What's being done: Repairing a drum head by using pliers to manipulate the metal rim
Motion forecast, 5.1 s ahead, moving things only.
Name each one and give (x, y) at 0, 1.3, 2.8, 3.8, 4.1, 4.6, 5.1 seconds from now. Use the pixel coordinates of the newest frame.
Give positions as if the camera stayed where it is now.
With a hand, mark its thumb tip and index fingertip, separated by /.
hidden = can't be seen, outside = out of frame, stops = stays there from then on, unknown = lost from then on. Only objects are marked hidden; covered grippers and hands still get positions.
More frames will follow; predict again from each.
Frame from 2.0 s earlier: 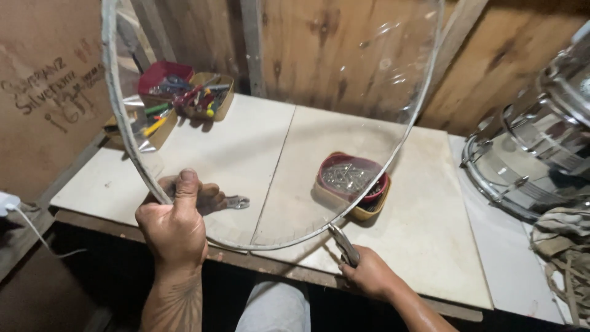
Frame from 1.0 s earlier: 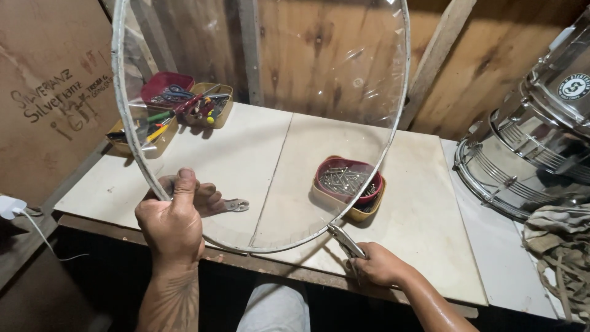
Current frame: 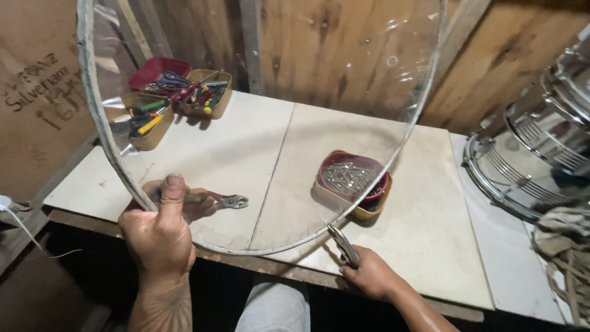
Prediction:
clear drum head with metal rim: (263, 103) (256, 104) (249, 105) (247, 112) (236, 116) stops
left hand: (176, 175)/(193, 191) (166, 190)/(185, 197) (158, 191)/(182, 201) (152, 195)/(179, 204) (150, 197)/(179, 206) (155, 194)/(192, 205) (146, 199)/(181, 207)
right hand: (342, 269)/(346, 264) (360, 270)/(351, 270) (358, 272)/(356, 274) (353, 269)/(352, 269) (347, 271)/(349, 268) (347, 268)/(349, 272) (363, 271)/(362, 272)

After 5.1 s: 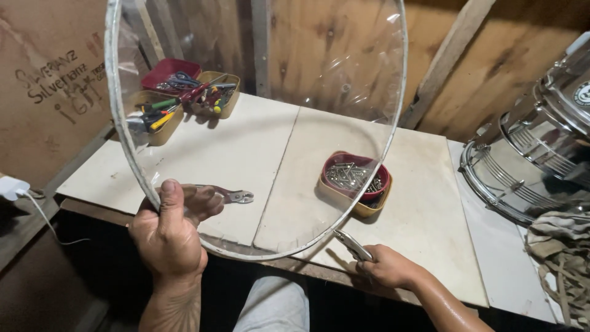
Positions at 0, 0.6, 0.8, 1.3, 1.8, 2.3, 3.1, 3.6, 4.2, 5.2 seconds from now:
left hand: (169, 181)/(199, 192) (169, 175)/(190, 187) (168, 174)/(188, 185) (175, 175)/(198, 188) (165, 178)/(180, 187) (168, 175)/(188, 185) (173, 176)/(195, 190) (166, 175)/(186, 186) (165, 174)/(183, 184) (167, 177)/(192, 193)
right hand: (364, 265)/(362, 267) (353, 264)/(355, 266) (353, 264)/(352, 266) (348, 261)/(353, 265) (361, 266)/(363, 269) (357, 262)/(358, 265) (351, 267)/(352, 265) (368, 264)/(363, 265) (363, 260)/(363, 263) (348, 268)/(351, 263)

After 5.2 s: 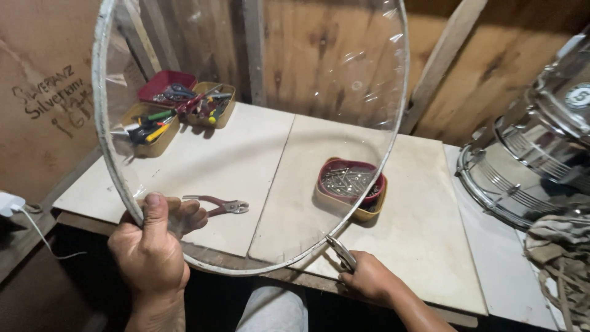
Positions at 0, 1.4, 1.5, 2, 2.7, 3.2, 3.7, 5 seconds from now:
clear drum head with metal rim: (251, 118) (244, 104) (242, 99) (237, 100) (232, 111) (228, 124) (233, 115) (233, 122)
left hand: (154, 193)/(180, 208) (223, 250)/(226, 224) (230, 239)/(224, 218) (216, 226)/(211, 209) (204, 229)/(202, 211) (201, 248)/(214, 218) (210, 225)/(217, 206) (205, 225)/(216, 206)
right hand: (343, 277)/(346, 272) (351, 267)/(356, 271) (352, 267)/(357, 272) (355, 270)/(359, 274) (349, 271)/(354, 275) (344, 268)/(347, 271) (349, 269)/(358, 275) (344, 269)/(349, 274)

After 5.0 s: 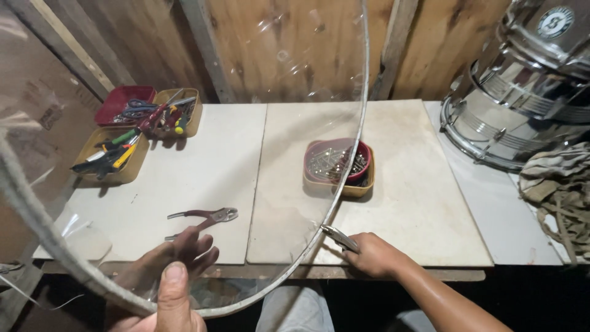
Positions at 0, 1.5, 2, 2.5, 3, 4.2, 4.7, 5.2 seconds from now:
clear drum head with metal rim: (180, 138) (175, 137) (171, 135) (157, 144) (163, 142) (154, 143) (155, 152) (155, 151)
left hand: (174, 259)/(185, 233) (151, 258)/(147, 244) (155, 262)/(151, 245) (141, 274)/(138, 259) (138, 272)/(141, 256) (134, 270)/(132, 256) (130, 281)/(128, 265) (129, 280)/(124, 262)

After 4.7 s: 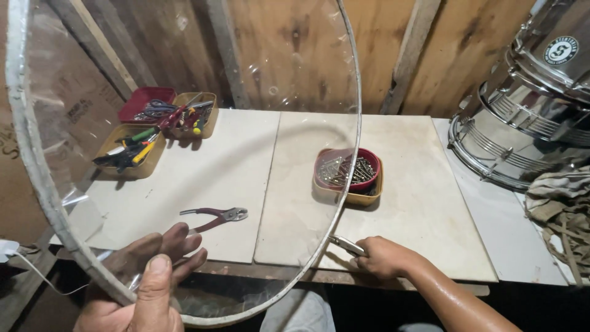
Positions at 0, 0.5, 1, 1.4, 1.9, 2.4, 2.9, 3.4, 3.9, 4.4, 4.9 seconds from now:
clear drum head with metal rim: (189, 143) (189, 142) (193, 142) (194, 140) (183, 146) (183, 150) (187, 147) (184, 147) (187, 143) (209, 140) (222, 134)
left hand: (160, 257)/(158, 243) (160, 256)/(155, 240) (156, 255)/(154, 234) (157, 256)/(158, 233) (152, 257)/(146, 238) (147, 261)/(146, 246) (148, 257)/(154, 242) (145, 259)/(144, 240) (148, 249)/(145, 235) (165, 264)/(174, 242) (136, 200)/(136, 177)
right hand: (360, 261)/(364, 263) (353, 259)/(353, 262) (346, 258)/(352, 262) (345, 260)/(348, 263) (348, 260)/(355, 261) (340, 261)/(350, 266) (341, 260)/(350, 264) (343, 267)/(349, 268) (342, 263)/(354, 268) (361, 260)/(366, 264) (346, 265)/(356, 269)

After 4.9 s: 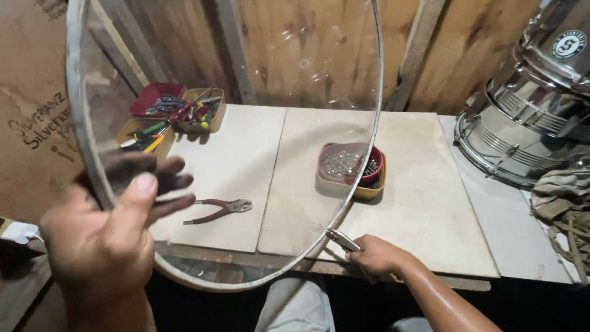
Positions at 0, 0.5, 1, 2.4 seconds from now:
clear drum head with metal rim: (227, 120) (226, 119) (238, 116) (258, 106)
left hand: (147, 177)/(148, 158) (147, 150)/(150, 133) (160, 149)/(164, 130) (179, 160)/(178, 143)

